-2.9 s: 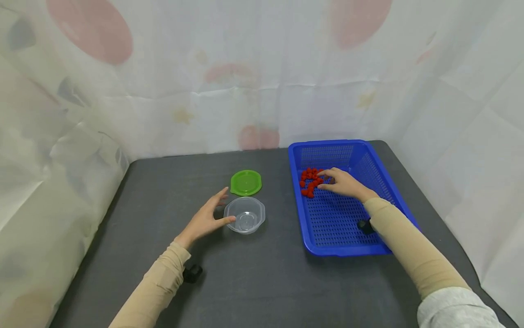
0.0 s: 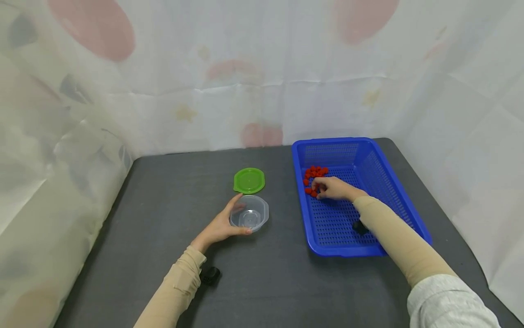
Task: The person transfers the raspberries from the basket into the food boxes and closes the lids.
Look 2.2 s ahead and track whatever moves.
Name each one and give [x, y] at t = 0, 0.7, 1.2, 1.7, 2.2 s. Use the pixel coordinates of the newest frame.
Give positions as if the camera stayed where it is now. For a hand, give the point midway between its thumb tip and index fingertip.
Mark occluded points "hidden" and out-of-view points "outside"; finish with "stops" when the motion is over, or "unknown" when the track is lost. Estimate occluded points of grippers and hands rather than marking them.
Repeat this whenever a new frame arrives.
red raspberry: [314, 194] [315, 191] [315, 184] [309, 174] [285, 172]
right hand: [310, 195] [312, 193] [312, 185] [305, 176] [281, 173]

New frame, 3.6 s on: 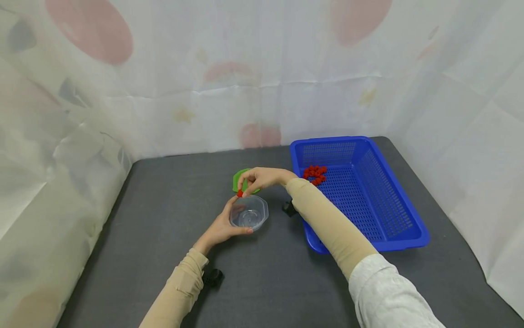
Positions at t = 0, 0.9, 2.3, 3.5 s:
red raspberry: [240, 193] [241, 205] [258, 213] [258, 213]
right hand: [235, 194] [235, 205] [239, 207] [242, 199]

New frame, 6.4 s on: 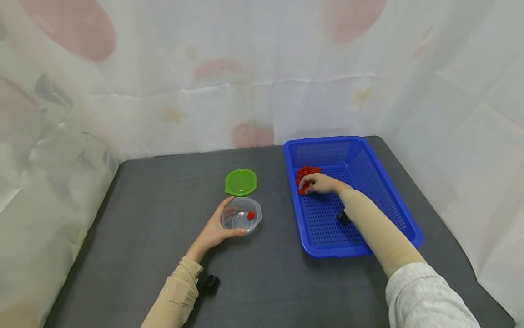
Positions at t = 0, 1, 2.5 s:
red raspberry: [302, 191] [306, 181] [262, 171]
right hand: [297, 192] [301, 179] [256, 169]

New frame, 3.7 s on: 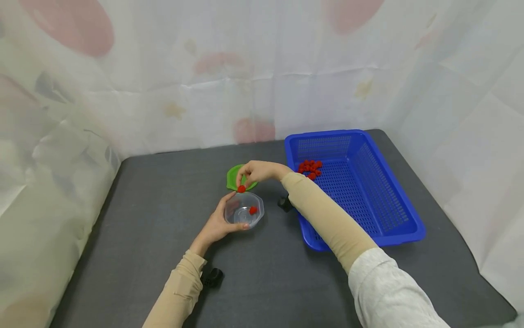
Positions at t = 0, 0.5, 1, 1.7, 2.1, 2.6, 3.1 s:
red raspberry: [242, 189] [241, 198] [242, 199] [236, 219] stops
right hand: [235, 188] [235, 197] [235, 198] [235, 199] [233, 200] [232, 192] [246, 176]

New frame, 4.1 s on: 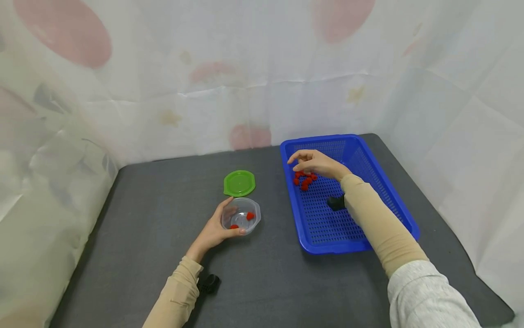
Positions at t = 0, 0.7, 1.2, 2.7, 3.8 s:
red raspberry: [304, 187] [304, 187] [304, 187] [307, 182] [288, 163]
right hand: [286, 167] [298, 181] [299, 186] [301, 182] [282, 164]

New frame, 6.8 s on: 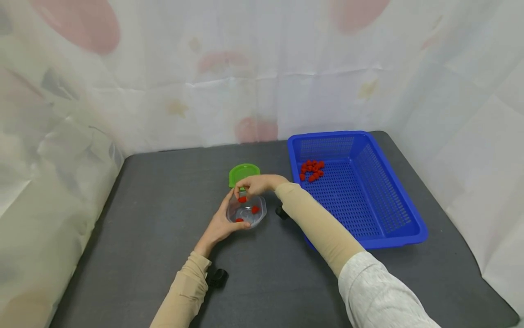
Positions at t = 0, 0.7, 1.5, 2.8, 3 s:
red raspberry: [242, 200] [244, 210] stops
right hand: [236, 200] [236, 200] [236, 200] [243, 188] [251, 180]

